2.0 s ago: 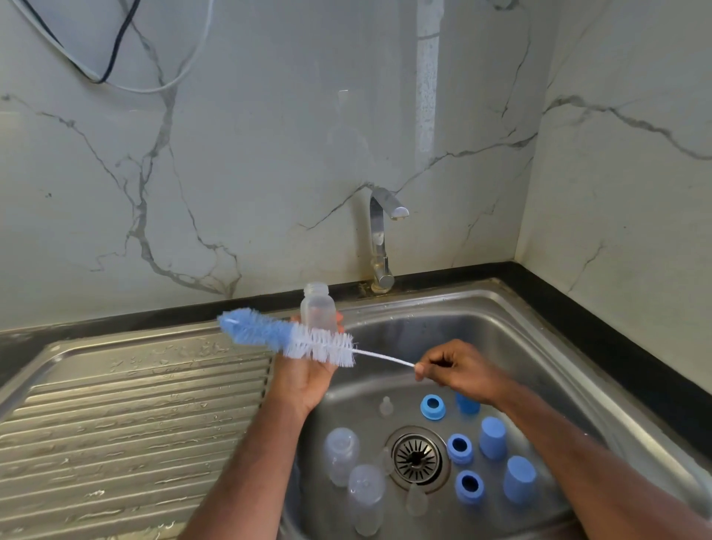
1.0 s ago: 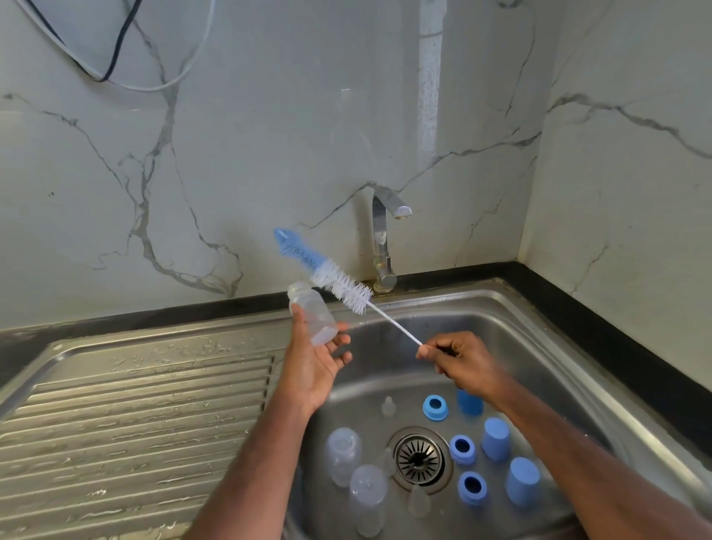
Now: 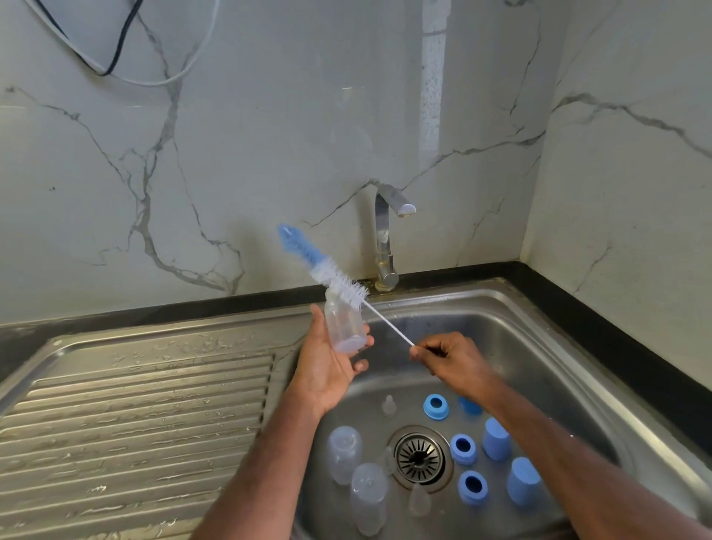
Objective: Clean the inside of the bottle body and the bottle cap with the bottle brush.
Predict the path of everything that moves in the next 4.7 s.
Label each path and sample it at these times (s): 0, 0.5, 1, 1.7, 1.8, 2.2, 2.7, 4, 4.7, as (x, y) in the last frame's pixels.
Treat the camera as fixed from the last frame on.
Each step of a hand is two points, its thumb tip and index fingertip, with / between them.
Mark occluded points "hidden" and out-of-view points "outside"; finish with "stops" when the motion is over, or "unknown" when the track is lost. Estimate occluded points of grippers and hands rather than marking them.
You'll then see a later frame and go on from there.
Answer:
blue and white bottle brush: (353, 294) (358, 306) (353, 296) (356, 299) (358, 310) (361, 319) (347, 325) (364, 307) (366, 318)
small clear baby bottle: (345, 321) (346, 315) (353, 322) (338, 317) (333, 319) (334, 334) (344, 330) (336, 327) (342, 354)
left hand: (324, 304)/(358, 313) (340, 309)/(346, 308) (336, 318)/(359, 316) (323, 313)/(341, 306) (317, 312)/(338, 304) (354, 338)/(340, 311) (359, 348)/(347, 319) (338, 326)/(341, 327) (353, 365)/(337, 335)
right hand: (412, 351)/(410, 362) (417, 358)/(416, 371) (415, 352)/(411, 361) (416, 353)/(415, 365) (424, 360)/(425, 372) (434, 355)/(436, 365) (421, 359)/(425, 369) (437, 358)/(431, 357) (442, 362)/(440, 363)

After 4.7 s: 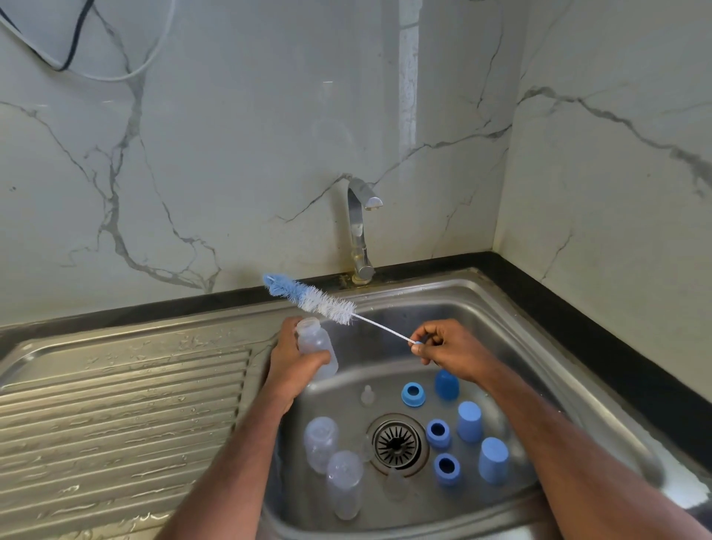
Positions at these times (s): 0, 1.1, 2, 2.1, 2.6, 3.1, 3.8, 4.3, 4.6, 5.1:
blue and white bottle brush: (340, 311) (349, 308) (358, 304) (359, 303) (358, 295) (346, 311) (345, 340) (342, 330) (345, 310) (330, 335)
small clear baby bottle: (316, 346) (330, 397) stops
clear bottle nipple: (367, 395) (367, 395) (366, 393) (367, 393) (330, 314) (236, 310) (232, 329) (232, 320) (237, 317) (227, 319)
left hand: (328, 357)/(313, 328) (370, 379)/(359, 354) (361, 387)/(363, 378) (360, 386)/(364, 378) (322, 321)/(324, 317) (244, 314)/(231, 309) (249, 326)/(235, 319) (245, 319)/(242, 313) (251, 316)/(243, 315) (240, 319)/(234, 315)
right hand: (414, 350)/(413, 351) (418, 347)/(418, 347) (422, 344)/(422, 344) (423, 344)/(423, 343) (418, 328)/(423, 337) (417, 337)/(421, 341) (420, 359)/(423, 354) (407, 349)/(419, 356) (422, 315)/(425, 318) (407, 349)/(414, 347)

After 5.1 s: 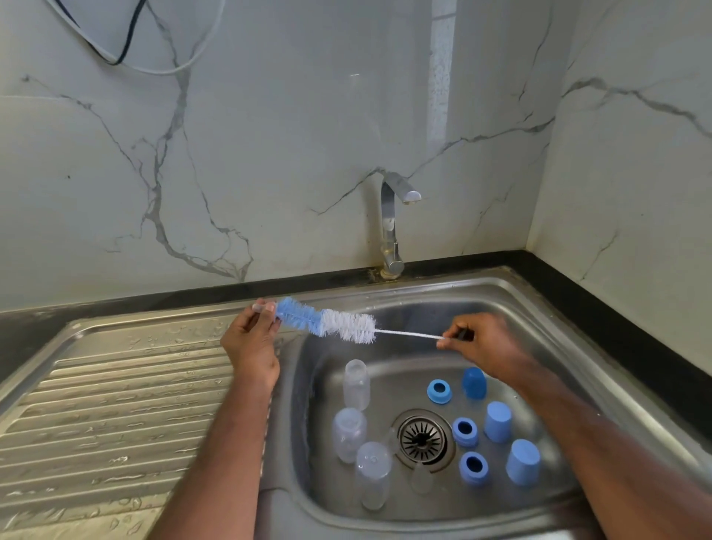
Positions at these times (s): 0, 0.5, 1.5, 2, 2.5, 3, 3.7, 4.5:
blue and white bottle brush: (360, 328) (358, 323) (362, 323) (355, 308) (353, 305) (351, 296) (353, 297) (357, 304)
clear bottle nipple: (263, 307) (260, 301) (259, 296) (289, 300) (318, 305) (346, 310) (353, 309) hidden
left hand: (274, 308)/(268, 304) (270, 302)/(265, 297) (262, 296)/(265, 290) (334, 314)/(335, 306) (342, 311)/(340, 304) (344, 308)/(344, 303) (348, 311)/(345, 304) (348, 315)/(347, 305)
right hand: (438, 345)/(445, 344) (435, 358)/(443, 353) (435, 351)/(449, 381) (427, 338)/(424, 347) (423, 340)/(420, 346) (417, 340)/(414, 348) (418, 340)/(414, 347) (423, 346)/(421, 354)

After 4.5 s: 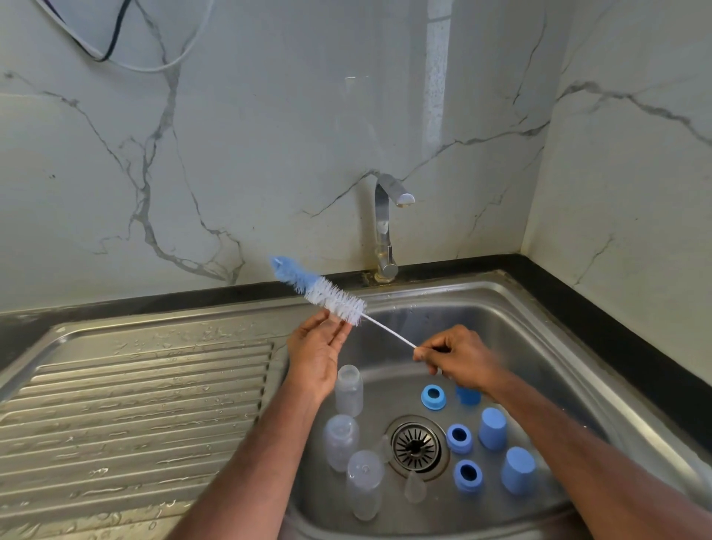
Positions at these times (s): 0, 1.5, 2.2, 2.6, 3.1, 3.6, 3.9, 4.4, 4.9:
blue and white bottle brush: (349, 308) (351, 294) (356, 294) (359, 282) (356, 286) (357, 291) (351, 296) (385, 306) (402, 309)
clear bottle nipple: hidden (355, 314) (356, 317) (342, 314) (351, 313) (342, 309) (364, 315) (386, 346) (410, 381)
left hand: (340, 319)/(339, 309) (354, 321)/(361, 317) (350, 319)/(356, 315) (336, 320)/(341, 317) (352, 321)/(347, 319) (343, 316)/(342, 311) (365, 326)/(360, 316) (391, 354)/(385, 342) (407, 393)/(405, 378)
right hand: (417, 351)/(414, 359) (407, 343)/(405, 353) (417, 340)/(416, 351) (417, 330)/(414, 339) (411, 336)/(409, 344) (414, 341)/(411, 350) (409, 339)/(408, 350) (449, 346)/(450, 356) (462, 347)/(463, 358)

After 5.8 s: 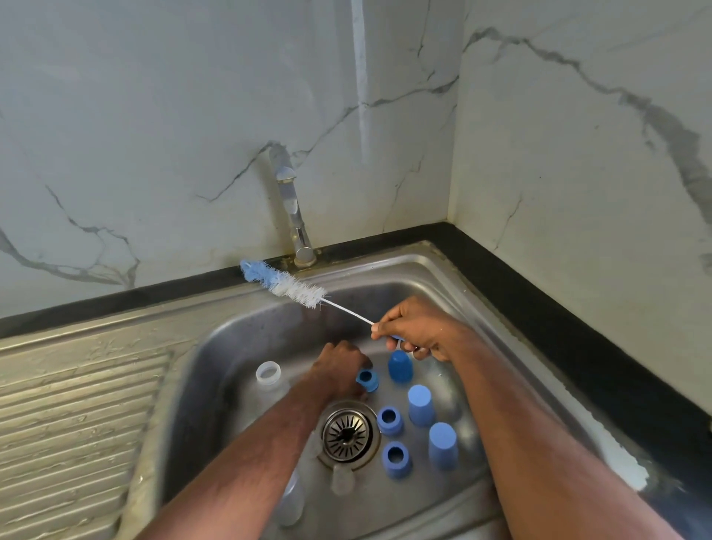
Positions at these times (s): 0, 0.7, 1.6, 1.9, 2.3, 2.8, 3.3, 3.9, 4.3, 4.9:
blue and white bottle brush: (311, 296) (279, 295) (272, 317) (262, 312) (259, 324) (259, 309) (256, 327) (257, 315) (245, 323) (242, 315)
bright blue bottle cap ring: (367, 380) (177, 302) (153, 323) (146, 322) (146, 317) (123, 308) (131, 313) (142, 315) (139, 318) (135, 316)
left hand: (368, 391)/(368, 362) (172, 306)/(186, 303) (157, 324)/(164, 319) (153, 320)/(155, 315) (150, 323)/(152, 306) (122, 308)/(143, 304) (129, 311)/(153, 304) (140, 315)/(154, 311) (137, 316)/(146, 310) (123, 315)/(149, 310)
right hand: (375, 328)/(377, 338) (356, 321)/(359, 331) (350, 318)/(362, 330) (349, 321)/(345, 321) (338, 341)/(359, 355) (339, 319)/(355, 339) (332, 331)/(349, 341) (342, 330)/(353, 335) (336, 320)/(357, 340) (336, 331)/(348, 326)

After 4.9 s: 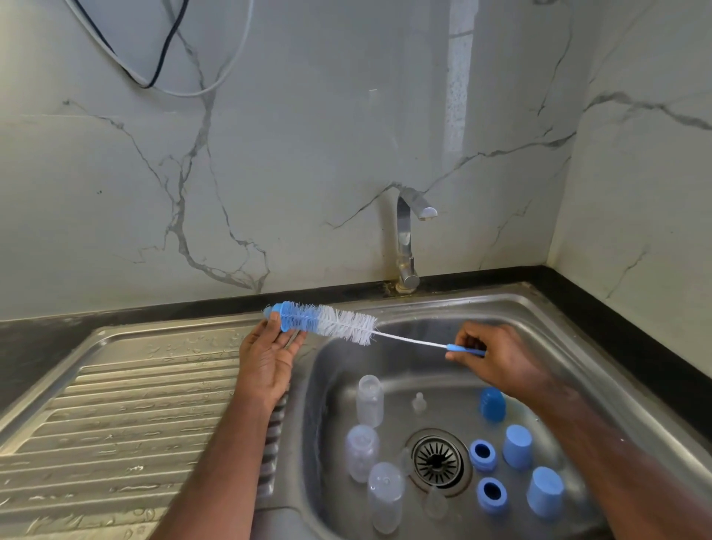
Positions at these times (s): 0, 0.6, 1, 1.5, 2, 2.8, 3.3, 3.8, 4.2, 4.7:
blue and white bottle brush: (362, 328) (361, 322) (358, 332) (370, 324) (377, 310) (358, 319) (368, 312) (368, 311) (384, 287) (379, 308)
bright blue bottle cap ring: (284, 316) (287, 315) (280, 315) (289, 316) (279, 306) (356, 331) (347, 321) (350, 320) (329, 315) (330, 315)
left hand: (278, 314)/(285, 313) (283, 314)/(289, 311) (276, 316)/(283, 309) (288, 316)/(289, 313) (282, 312)/(281, 308) (362, 339)/(356, 319) (344, 322)/(344, 319) (338, 317)/(353, 315) (324, 316)/(332, 310) (319, 310)/(334, 309)
right hand: (446, 355)/(458, 352) (447, 343)/(462, 360) (442, 353)/(457, 364) (452, 340)/(463, 356) (456, 346)/(461, 361) (438, 353)/(430, 344) (445, 353)/(436, 346) (440, 356)/(432, 346) (451, 340)/(446, 331) (452, 353)/(445, 343)

